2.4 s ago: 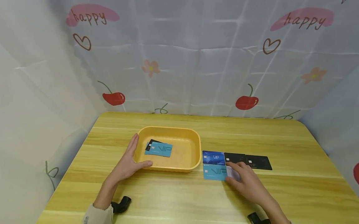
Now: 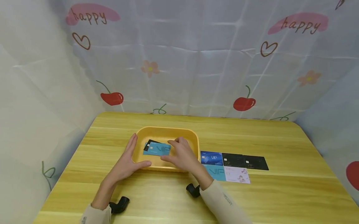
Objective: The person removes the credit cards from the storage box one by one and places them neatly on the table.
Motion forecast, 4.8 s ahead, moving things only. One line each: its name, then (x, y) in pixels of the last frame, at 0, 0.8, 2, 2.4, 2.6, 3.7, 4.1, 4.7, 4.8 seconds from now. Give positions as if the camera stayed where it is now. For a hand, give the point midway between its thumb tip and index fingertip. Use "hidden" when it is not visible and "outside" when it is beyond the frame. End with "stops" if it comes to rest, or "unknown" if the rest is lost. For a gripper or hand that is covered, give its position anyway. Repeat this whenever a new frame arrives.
light blue VIP card: (159, 149) (159, 149) (157, 147) (156, 146) (157, 144) (182, 156) (197, 162) (219, 174) (223, 175)
right hand: (166, 150) (163, 148) (164, 149) (163, 147) (165, 147) (189, 158) (204, 164) (225, 175) (229, 177)

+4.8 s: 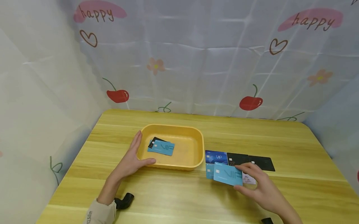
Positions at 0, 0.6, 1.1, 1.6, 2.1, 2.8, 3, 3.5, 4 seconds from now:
light blue VIP card: (228, 175) (249, 181) (261, 186) (269, 187) (269, 183) (269, 181) (268, 180) stops
right hand: (234, 177) (255, 184) (267, 189) (274, 187) (275, 183) (274, 180) (273, 179) (272, 178) (272, 175)

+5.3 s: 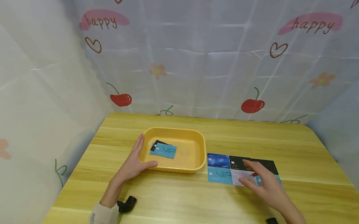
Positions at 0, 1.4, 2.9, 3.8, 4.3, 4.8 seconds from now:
right hand: (242, 169) (195, 161) (168, 149) (164, 151) stops

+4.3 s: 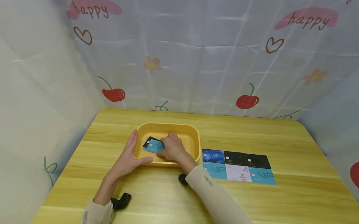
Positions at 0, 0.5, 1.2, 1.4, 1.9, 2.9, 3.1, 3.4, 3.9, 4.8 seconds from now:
light blue VIP card: (157, 147) (156, 146) (155, 142) (156, 142) (165, 145) (181, 154) (183, 156) (186, 161) (200, 168) (213, 183)
right hand: (160, 148) (159, 146) (158, 143) (160, 144) (166, 146) (183, 156) (184, 158) (187, 163) (200, 169) (213, 183)

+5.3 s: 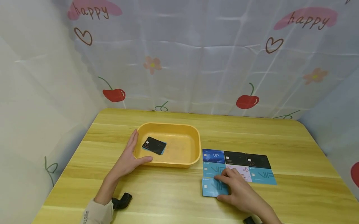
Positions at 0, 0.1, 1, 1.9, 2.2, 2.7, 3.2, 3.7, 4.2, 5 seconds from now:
right hand: (215, 188) (216, 189) (216, 189) (217, 188) (216, 188) (215, 175) (208, 166) (200, 159) (187, 153) (171, 148)

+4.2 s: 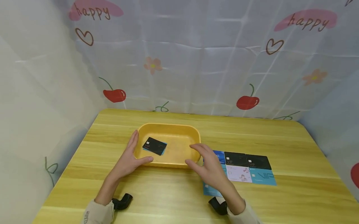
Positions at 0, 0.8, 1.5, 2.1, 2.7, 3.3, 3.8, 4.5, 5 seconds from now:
right hand: (188, 154) (172, 148) (161, 144) (155, 144) (156, 146) (156, 148) (157, 149) (156, 146) (156, 146)

